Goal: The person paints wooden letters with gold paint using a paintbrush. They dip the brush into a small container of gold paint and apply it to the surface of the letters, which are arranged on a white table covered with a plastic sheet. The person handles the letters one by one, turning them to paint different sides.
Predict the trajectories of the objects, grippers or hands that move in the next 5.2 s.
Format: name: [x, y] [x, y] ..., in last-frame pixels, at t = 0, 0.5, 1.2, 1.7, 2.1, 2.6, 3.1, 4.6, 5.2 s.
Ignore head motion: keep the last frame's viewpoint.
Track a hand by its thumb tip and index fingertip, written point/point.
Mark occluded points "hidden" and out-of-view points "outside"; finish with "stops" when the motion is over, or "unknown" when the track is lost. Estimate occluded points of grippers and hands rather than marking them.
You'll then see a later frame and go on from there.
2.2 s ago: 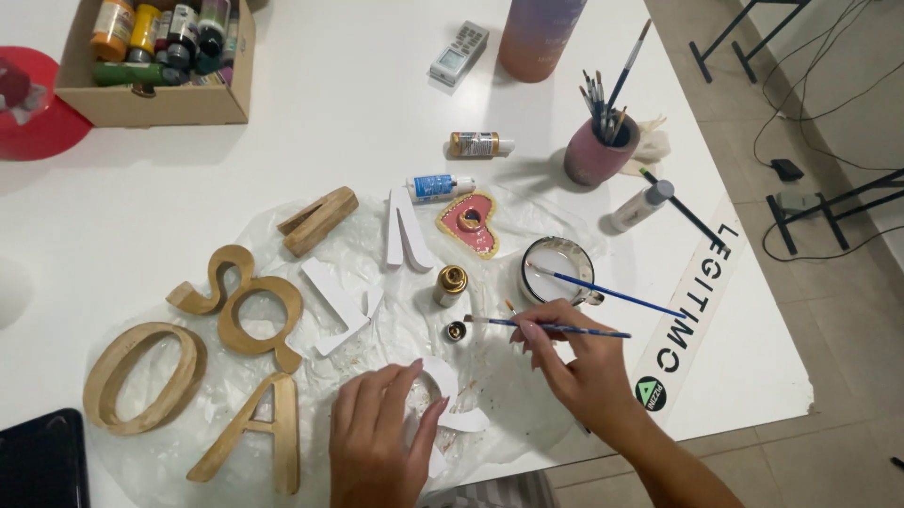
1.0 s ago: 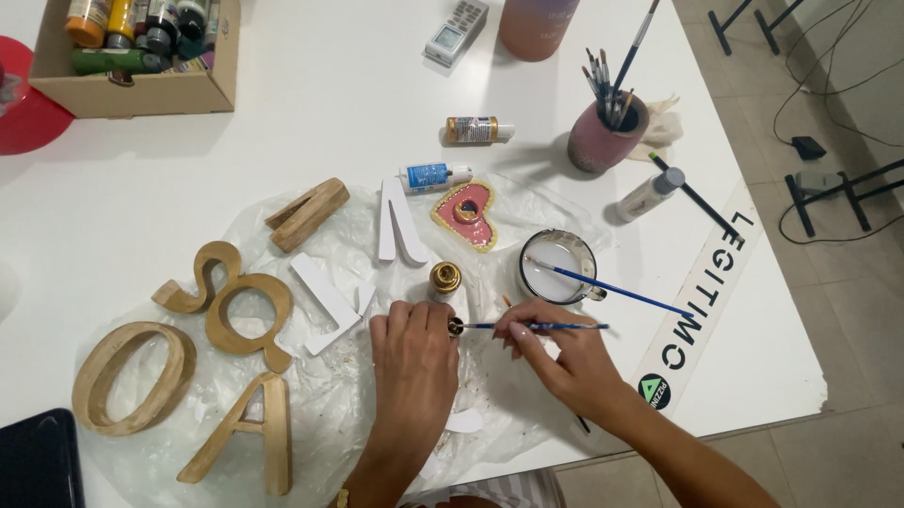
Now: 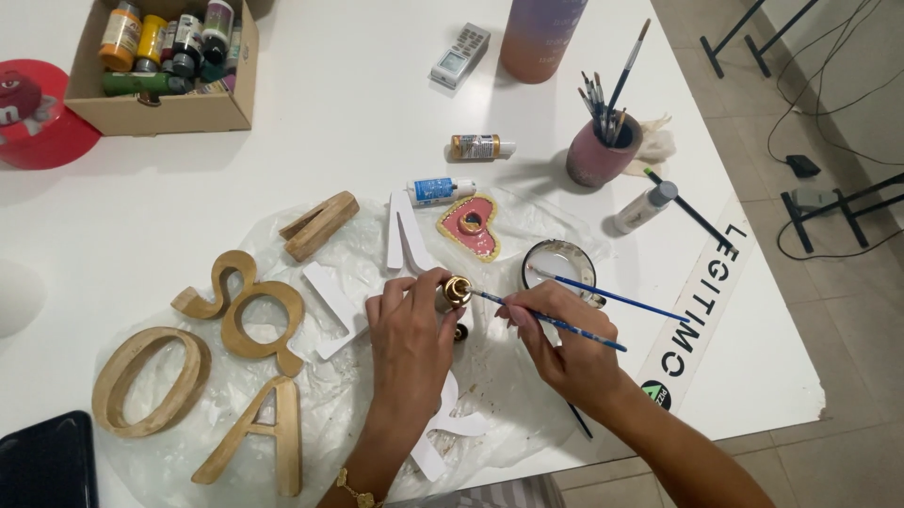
blue paintbrush with gold-covered bristles: [545, 319] [589, 325] [539, 431] [550, 476] [578, 496] [566, 477] [548, 453] outside outside
white letter R: [442, 422] [442, 422] [420, 432] [424, 472] outside [405, 492] [409, 491] [376, 463] [374, 462]
left hand: [458, 312]/[450, 279] [443, 323]/[429, 261] [444, 490]/[371, 396] outside/[367, 448] outside/[340, 477] [428, 488]/[373, 494] [432, 503]/[369, 451] [382, 459]/[359, 455] [371, 464]/[358, 454]
right hand: [513, 312]/[507, 306] [581, 322]/[559, 316] [557, 443]/[533, 429] [572, 490]/[550, 477] [605, 498]/[581, 492] [581, 479]/[568, 477] [562, 461]/[545, 449] outside outside

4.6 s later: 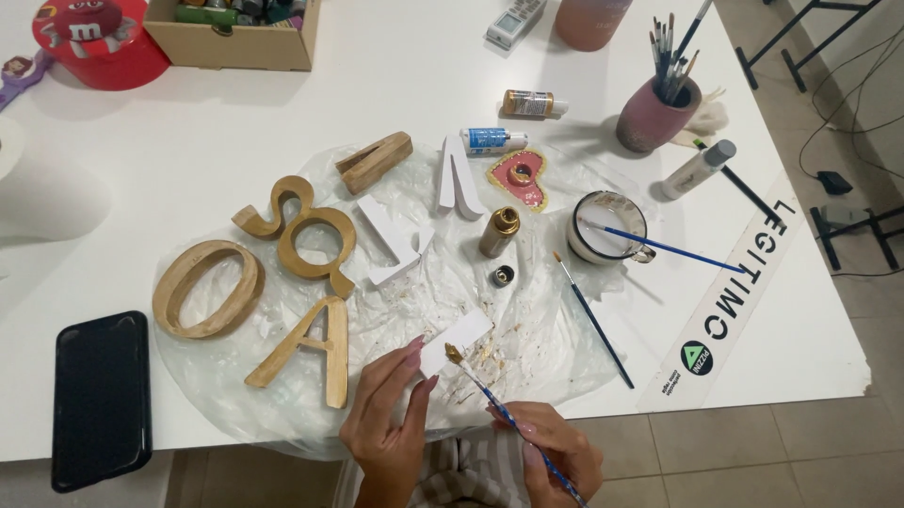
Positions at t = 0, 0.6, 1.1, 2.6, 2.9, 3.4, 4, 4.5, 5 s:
blue paintbrush with gold-covered bristles: [517, 426] [524, 424] [618, 366] [580, 268] [577, 265] [578, 278] [592, 271] [569, 267] [567, 260]
left hand: [435, 373]/[418, 360] [426, 375]/[417, 359] [433, 380]/[395, 354] [435, 376]/[413, 363] stops
right hand: [525, 441]/[521, 429] [532, 437]/[521, 433] [601, 370]/[600, 358] [575, 272]/[552, 280] [576, 265]/[556, 273] [582, 275]/[558, 285] [600, 265]/[578, 277] [578, 256]/[559, 271] [576, 252]/[557, 269]

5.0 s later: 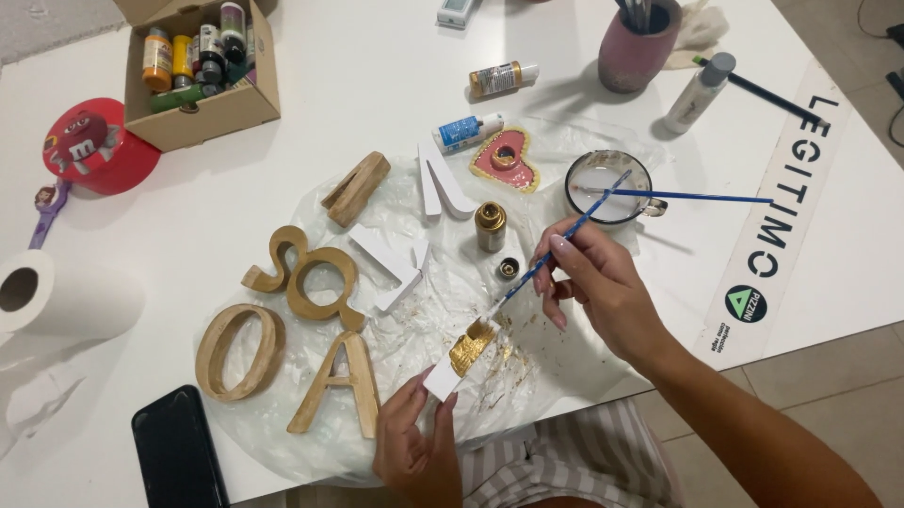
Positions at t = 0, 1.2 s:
blue paintbrush with gold-covered bristles: [551, 251] [534, 325]
right hand: [557, 242]/[544, 263] [520, 340]/[498, 350]

